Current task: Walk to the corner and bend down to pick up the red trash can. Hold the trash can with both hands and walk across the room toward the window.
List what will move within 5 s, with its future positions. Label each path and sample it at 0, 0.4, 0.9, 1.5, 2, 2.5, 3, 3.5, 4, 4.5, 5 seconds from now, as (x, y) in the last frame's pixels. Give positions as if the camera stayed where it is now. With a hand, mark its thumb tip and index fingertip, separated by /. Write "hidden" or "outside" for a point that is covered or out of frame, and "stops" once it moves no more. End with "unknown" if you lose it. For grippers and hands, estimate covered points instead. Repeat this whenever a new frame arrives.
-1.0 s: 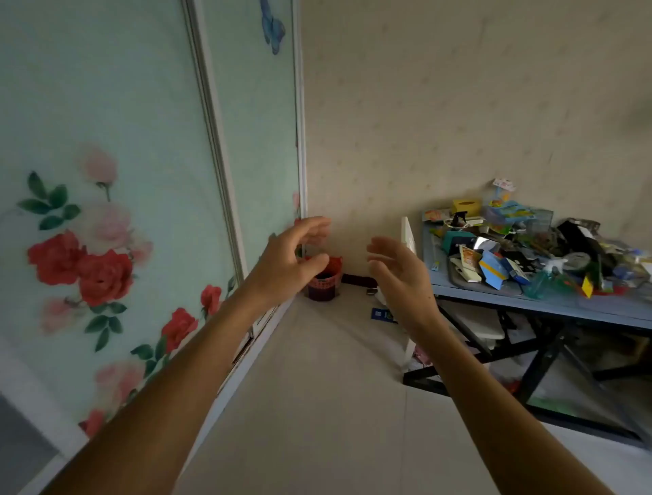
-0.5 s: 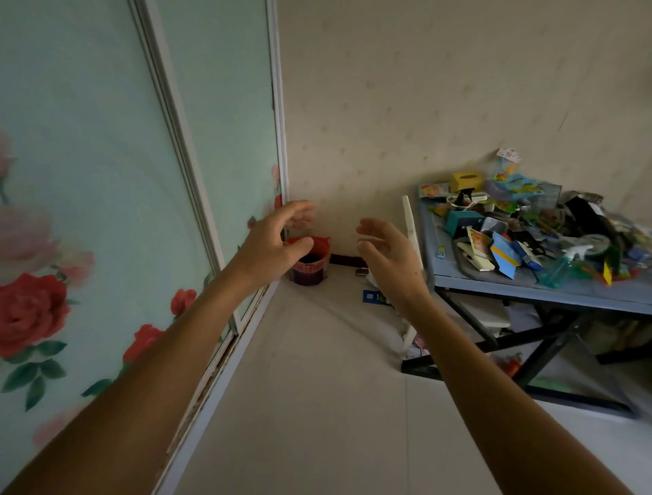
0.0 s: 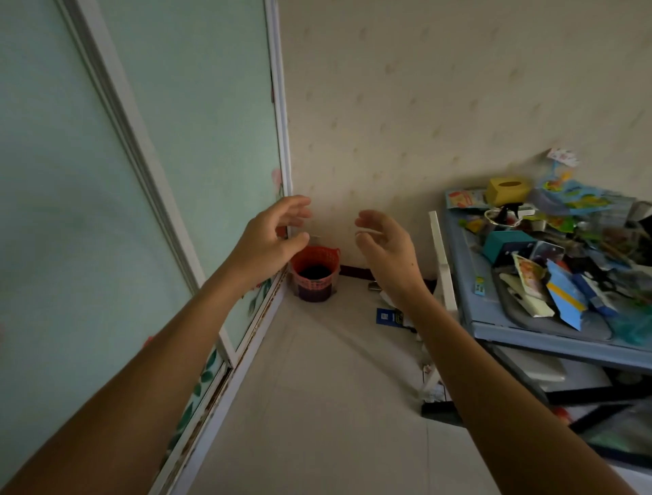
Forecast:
red perforated plastic trash can: (315, 274) (315, 274) (315, 274) (315, 274) (315, 275) (316, 289) (315, 273) (328, 239) (364, 204) (434, 166) (562, 272)
left hand: (308, 235)/(311, 202) (314, 183)/(316, 162) (304, 147)/(306, 136) (313, 169)/(314, 163) (301, 241)/(301, 237) (299, 251)/(297, 247) (300, 233)/(301, 227) (310, 192)/(313, 185) (348, 147)/(355, 140) (412, 94)/(424, 84) (550, 160)/(578, 149)
right hand: (357, 233)/(357, 212) (345, 180)/(344, 167) (326, 147)/(327, 140) (328, 168)/(328, 167) (327, 236)/(333, 238) (335, 252)/(332, 251) (336, 235)/(332, 233) (352, 193)/(351, 194) (388, 161)/(389, 165) (477, 118)/(461, 114) outside/(648, 228)

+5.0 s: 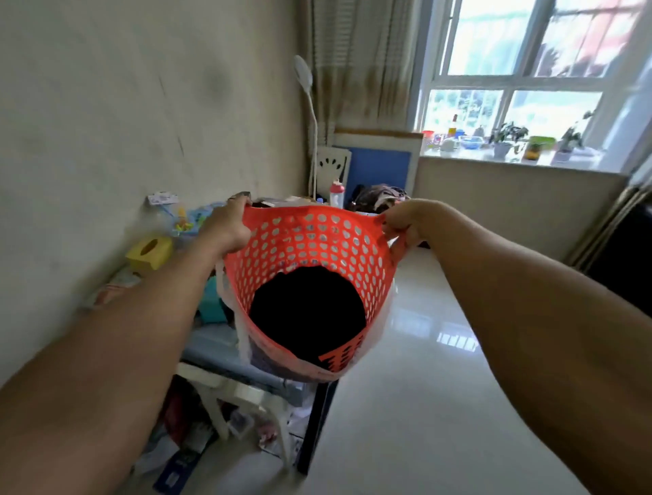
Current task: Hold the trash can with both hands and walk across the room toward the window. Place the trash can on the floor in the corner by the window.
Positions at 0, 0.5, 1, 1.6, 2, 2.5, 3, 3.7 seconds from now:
red perforated plastic trash can: (309, 293) (459, 291) (522, 255) (551, 215) (566, 197) (581, 193) (573, 215) (555, 258)
left hand: (245, 229)/(250, 206) (413, 242)/(421, 228) (486, 211)/(497, 202) (525, 181)/(534, 176) (545, 170)/(553, 165) (560, 169)/(567, 166) (553, 199)/(558, 197) (541, 240)/(541, 239)
right hand: (380, 230)/(369, 241) (546, 268)/(524, 264) (600, 240)/(583, 230) (617, 199)/(601, 195) (628, 185)/(609, 182) (630, 182)/(617, 180) (606, 208)/(599, 206) (579, 255)/(577, 256)

